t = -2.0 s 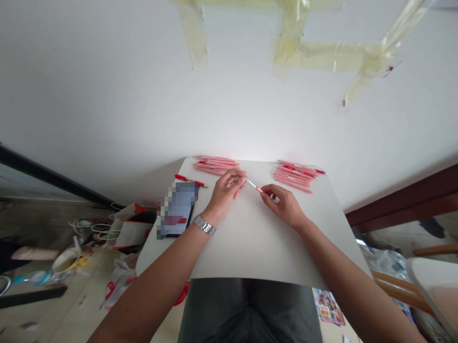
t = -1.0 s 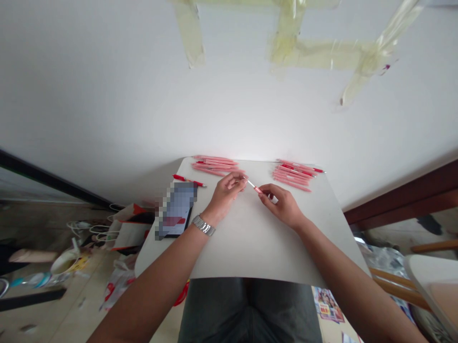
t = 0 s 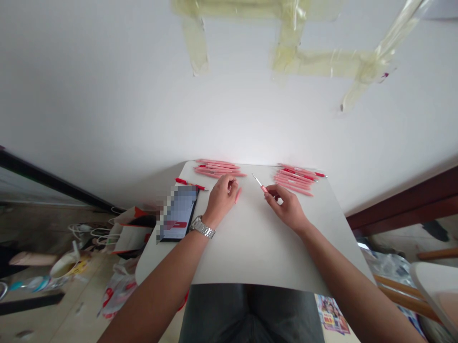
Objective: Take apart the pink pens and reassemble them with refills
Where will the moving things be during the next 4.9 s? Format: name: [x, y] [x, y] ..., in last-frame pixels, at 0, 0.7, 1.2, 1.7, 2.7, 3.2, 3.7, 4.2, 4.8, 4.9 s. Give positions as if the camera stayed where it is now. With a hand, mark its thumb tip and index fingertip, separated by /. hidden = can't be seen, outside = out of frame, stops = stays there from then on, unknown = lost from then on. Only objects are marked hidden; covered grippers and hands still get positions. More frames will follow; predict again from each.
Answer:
pink pen front barrel: [238, 197] [238, 197] [237, 194] [241, 189] [238, 179] [239, 177] [240, 177] [244, 180] [250, 184] [250, 184]
left hand: [237, 183]/[237, 185] [237, 184]/[235, 193] [241, 192]/[238, 193] [243, 187]/[241, 188] [238, 176]/[238, 177] [235, 174]/[236, 178] [236, 174]/[237, 177] [241, 177]/[240, 178] [248, 183]/[246, 181] [249, 184]/[247, 181]

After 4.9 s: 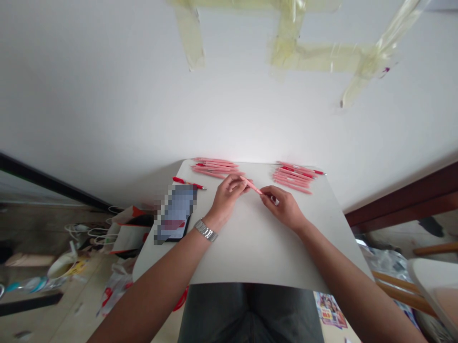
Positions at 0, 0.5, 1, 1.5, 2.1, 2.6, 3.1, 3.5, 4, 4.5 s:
left hand: [247, 182]/[245, 180] [251, 186]/[250, 185] [251, 186]/[252, 188] [250, 185]/[249, 185] [248, 183]/[247, 181] [248, 184]/[247, 181] [248, 183]/[248, 183] [248, 183]/[249, 186] [245, 180]/[246, 179] [246, 180]/[247, 181]
right hand: [263, 197]/[260, 197] [263, 197]/[259, 196] [263, 196]/[260, 196] [262, 197]/[259, 190] [264, 195]/[265, 192] [265, 194]/[264, 193] [265, 194]/[264, 194] [265, 193]/[263, 196] [262, 197]/[263, 187] [264, 194]/[264, 192]

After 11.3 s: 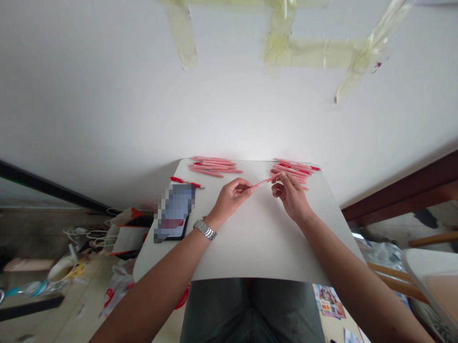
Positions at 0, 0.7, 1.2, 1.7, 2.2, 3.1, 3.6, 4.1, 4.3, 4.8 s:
pink pen body with refill: [269, 179] [273, 188] [273, 188] [273, 189] [273, 188] [281, 170] [293, 169] stops
pink pen front barrel: [250, 188] [259, 202] [259, 203] [259, 202] [260, 203] [277, 159] [280, 166] stops
left hand: [255, 191]/[252, 189] [263, 200]/[261, 203] [263, 201]/[261, 204] [263, 201]/[260, 204] [262, 200]/[261, 203] [252, 187]/[251, 190] stops
right hand: [283, 173]/[272, 174] [286, 169]/[273, 186] [280, 173]/[274, 186] [280, 177]/[277, 186] [280, 177]/[277, 186] [283, 174]/[277, 174] [289, 172]/[286, 170] stops

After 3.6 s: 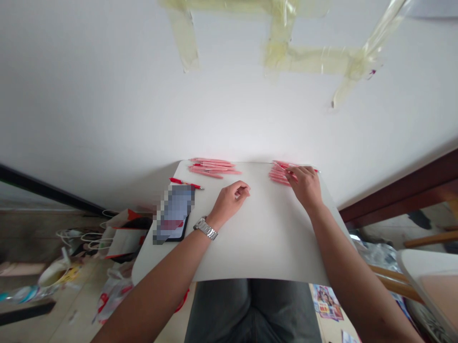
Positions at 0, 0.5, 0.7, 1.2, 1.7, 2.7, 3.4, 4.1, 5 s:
left hand: [249, 190]/[250, 192] [249, 190]/[250, 192] [250, 190]/[250, 193] [250, 190]/[250, 193] [249, 190]/[250, 193] [250, 193]/[251, 196] [229, 180]/[234, 177] [207, 171]/[210, 171] [211, 169]/[213, 171]
right hand: [288, 174]/[285, 172] [290, 174]/[287, 174] [289, 175]/[287, 174] [290, 175]/[287, 173] [276, 180]/[280, 185] [265, 191]/[270, 195] stops

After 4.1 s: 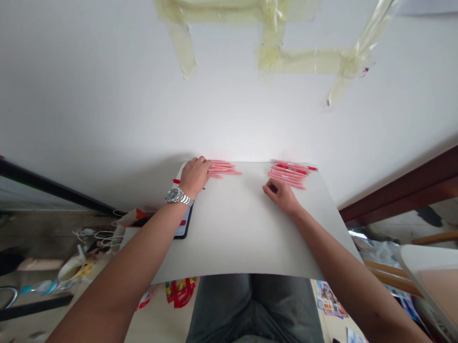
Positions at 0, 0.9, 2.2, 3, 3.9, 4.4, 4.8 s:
pink retractable pen: [213, 167] [214, 167] [248, 179] [248, 181] [250, 181] stops
left hand: [209, 171]/[212, 171] [212, 169]/[214, 170] [253, 183]/[250, 182] [237, 173]/[242, 172] [240, 175]/[246, 176] stops
right hand: [265, 188]/[270, 192] [265, 187]/[271, 192] [256, 192]/[256, 191] [258, 188]/[257, 192] stops

